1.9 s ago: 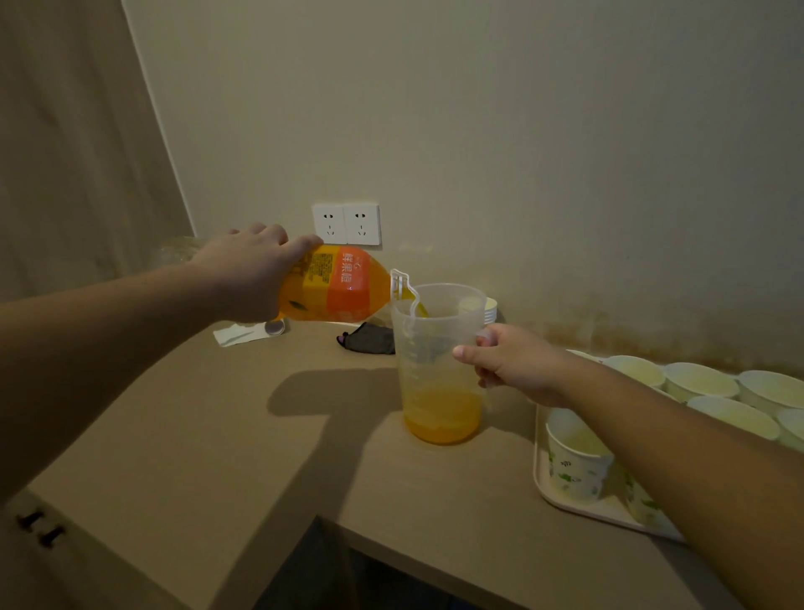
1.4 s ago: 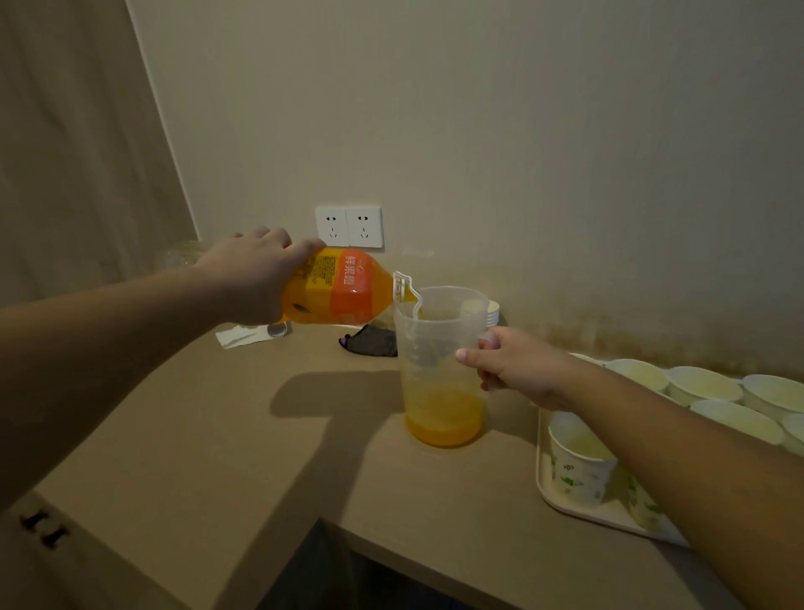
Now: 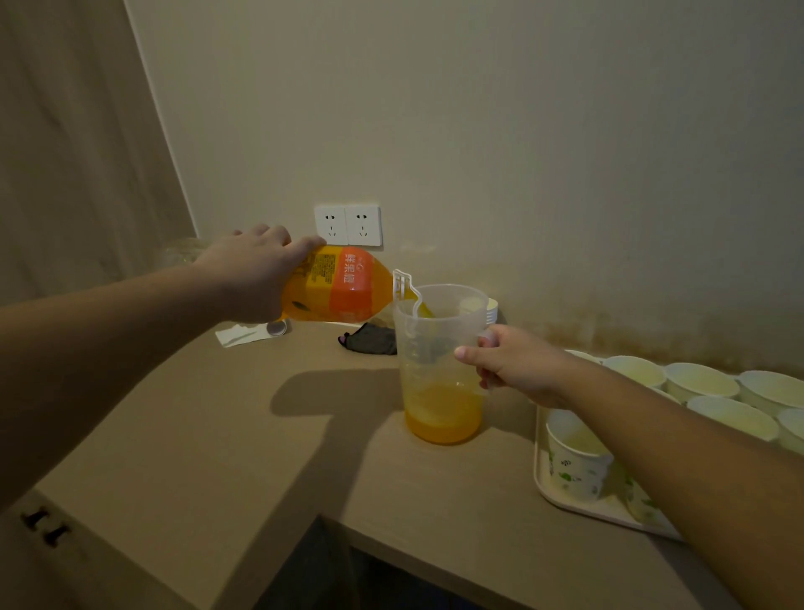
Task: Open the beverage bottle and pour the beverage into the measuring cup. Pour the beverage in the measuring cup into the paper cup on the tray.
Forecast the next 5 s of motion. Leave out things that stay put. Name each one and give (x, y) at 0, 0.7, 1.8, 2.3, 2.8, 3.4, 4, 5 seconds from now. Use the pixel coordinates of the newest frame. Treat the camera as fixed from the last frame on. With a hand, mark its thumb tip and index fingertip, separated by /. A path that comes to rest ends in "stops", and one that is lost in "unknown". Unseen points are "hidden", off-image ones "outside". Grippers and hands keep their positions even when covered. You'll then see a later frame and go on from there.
large orange juice bottle: (280, 282) (280, 283) (294, 334) (330, 330) (367, 334) (399, 324) stops
clear plastic measuring cup: (441, 363) (441, 363) (438, 364) (441, 316) (495, 311) (523, 291) (681, 258) (762, 315)
left hand: (303, 327)/(327, 230) (304, 328)/(327, 231) (306, 361)/(304, 273) (352, 343)/(313, 277) (391, 336)/(342, 296) (421, 313)/(355, 269) (737, 364)/(667, 251) outside/(713, 266)
right hand: (455, 351)/(488, 358) (453, 351)/(487, 363) (453, 347)/(477, 352) (462, 295)/(496, 296) (523, 279)/(538, 284) (592, 229)/(604, 249) (735, 142)/(778, 149) (759, 225)/(792, 229)

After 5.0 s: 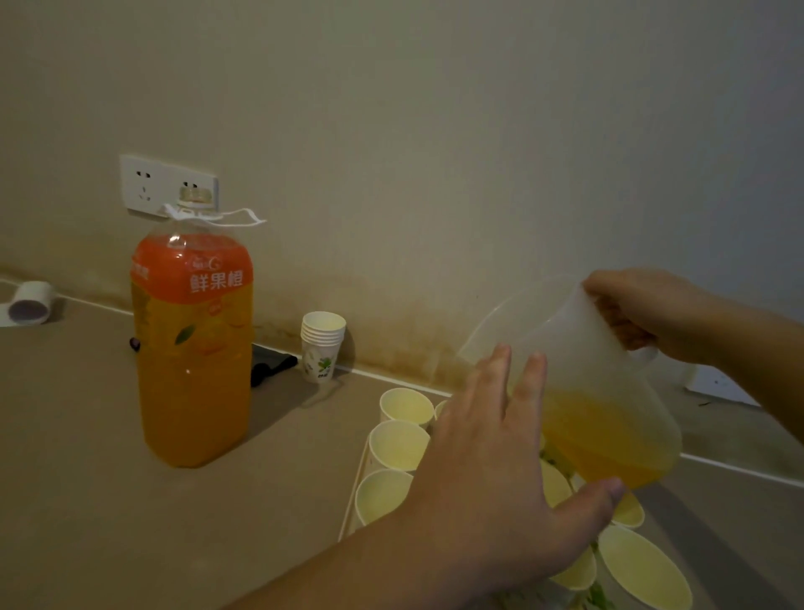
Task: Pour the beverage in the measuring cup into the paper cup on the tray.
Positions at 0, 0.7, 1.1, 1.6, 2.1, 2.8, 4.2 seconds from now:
clear plastic measuring cup: (573, 384) (553, 382) (552, 382) (547, 381) (545, 379) (549, 376) (554, 370)
left hand: (617, 477)/(543, 337) (598, 490)/(519, 342) (592, 491)/(511, 347) (574, 488)/(488, 352) (567, 490)/(482, 355) (570, 493)/(482, 355) (585, 472)/(497, 338)
right hand: (582, 294)/(607, 306) (547, 292)/(572, 304) (541, 293)/(563, 302) (525, 291)/(546, 299) (516, 288)/(537, 298) (517, 285)/(538, 294) (536, 277)/(558, 286)

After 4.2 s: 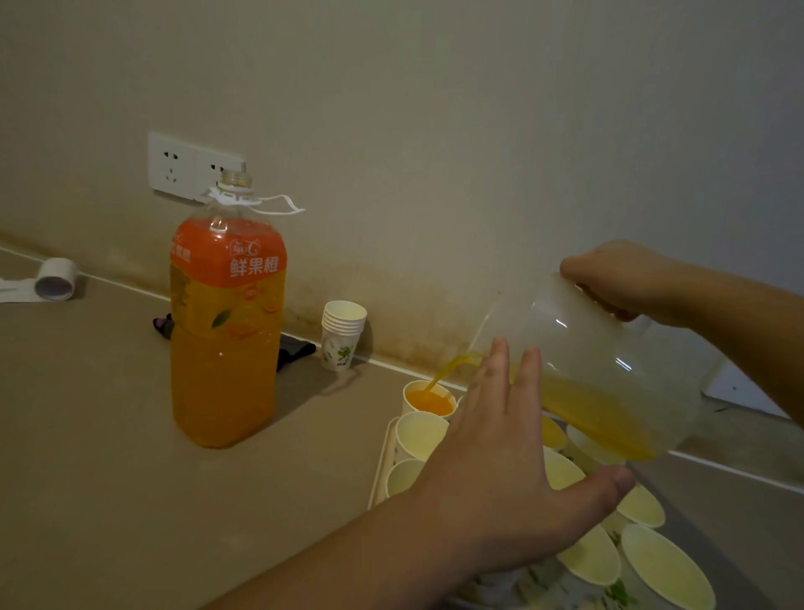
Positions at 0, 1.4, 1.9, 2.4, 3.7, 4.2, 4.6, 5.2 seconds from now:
clear plastic measuring cup: (583, 370) (655, 406) (656, 404) (662, 400) (659, 387) (653, 387) (637, 397) (702, 412)
left hand: (625, 472)/(535, 336) (713, 535)/(609, 381) (708, 535)/(603, 381) (710, 534)/(603, 379) (695, 529)/(592, 380) (690, 522)/(587, 376) (698, 508)/(592, 363) (776, 549)/(656, 386)
right hand: (569, 277)/(593, 287) (622, 304)/(651, 320) (616, 303)/(645, 321) (612, 300)/(644, 317) (589, 284)/(620, 311) (586, 284)/(611, 309) (608, 297)/(633, 313) (660, 305)/(696, 333)

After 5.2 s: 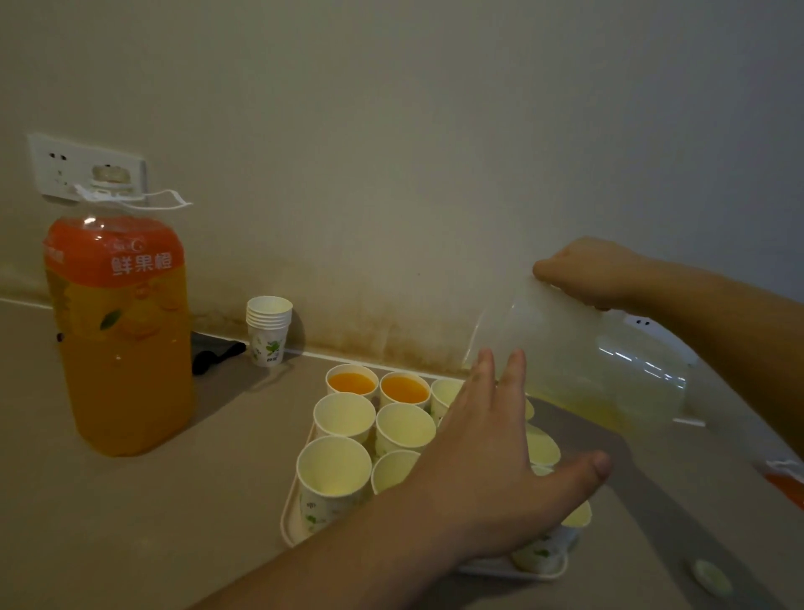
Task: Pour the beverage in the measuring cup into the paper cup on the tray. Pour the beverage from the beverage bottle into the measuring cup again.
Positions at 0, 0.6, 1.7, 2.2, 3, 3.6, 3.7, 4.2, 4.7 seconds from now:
clear plastic measuring cup: (575, 358) (589, 355) (556, 340) (585, 350) (191, 350) outside outside outside outside
left hand: (604, 457)/(523, 338) (611, 469)/(528, 352) (579, 433)/(498, 357) (567, 367)/(501, 316) (176, 378)/(99, 267) outside outside outside outside
right hand: (539, 269)/(565, 290) (520, 267)/(533, 280) (470, 277)/(490, 284) (516, 245)/(529, 260) (287, 250)/(292, 284) outside outside (161, 330)/(211, 285) (117, 338)/(179, 284)

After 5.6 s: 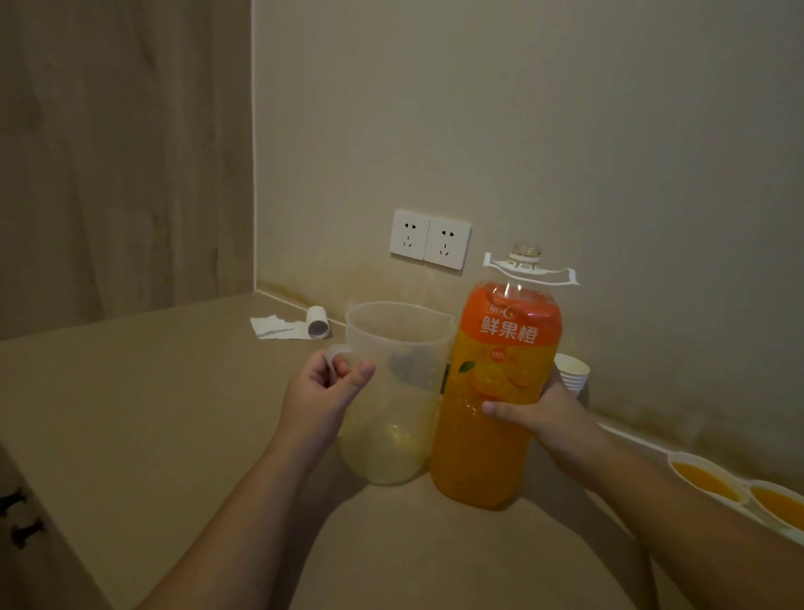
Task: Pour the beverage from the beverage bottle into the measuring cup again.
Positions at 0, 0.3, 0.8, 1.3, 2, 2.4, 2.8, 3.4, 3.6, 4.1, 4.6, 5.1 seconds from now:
large orange juice bottle: (498, 387) (505, 394) (565, 352) (590, 360) (588, 360) (588, 355) (590, 346) stops
left hand: (371, 365)/(347, 379) (364, 365)/(339, 378) (359, 367)/(335, 380) (357, 370)/(333, 380) (360, 367)/(333, 379) (356, 368)/(336, 378) (356, 367)/(334, 378) (355, 366)/(335, 378) (356, 367)/(334, 379) (354, 369)/(333, 379) (354, 368)/(332, 379) (361, 364)/(334, 376)
right hand: (482, 410)/(505, 349) (488, 397)/(514, 344) (547, 375)/(539, 298) (569, 383)/(536, 306) (564, 379)/(532, 310) (565, 373)/(530, 305) (566, 362)/(529, 297) stops

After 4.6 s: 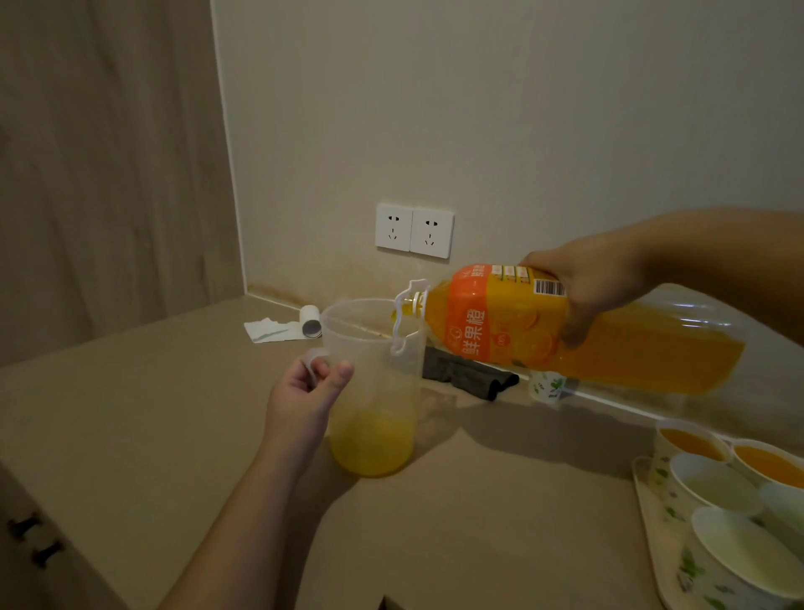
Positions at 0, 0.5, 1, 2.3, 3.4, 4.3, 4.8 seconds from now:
large orange juice bottle: (575, 326) (576, 325) (576, 325) (592, 310) (584, 310) (582, 318) (583, 318)
right hand: (554, 347)/(513, 286) (555, 348)/(512, 286) (555, 347)/(512, 285) (563, 322)/(537, 273) (559, 325)/(531, 280) (563, 338)/(518, 286) (558, 335)/(528, 288)

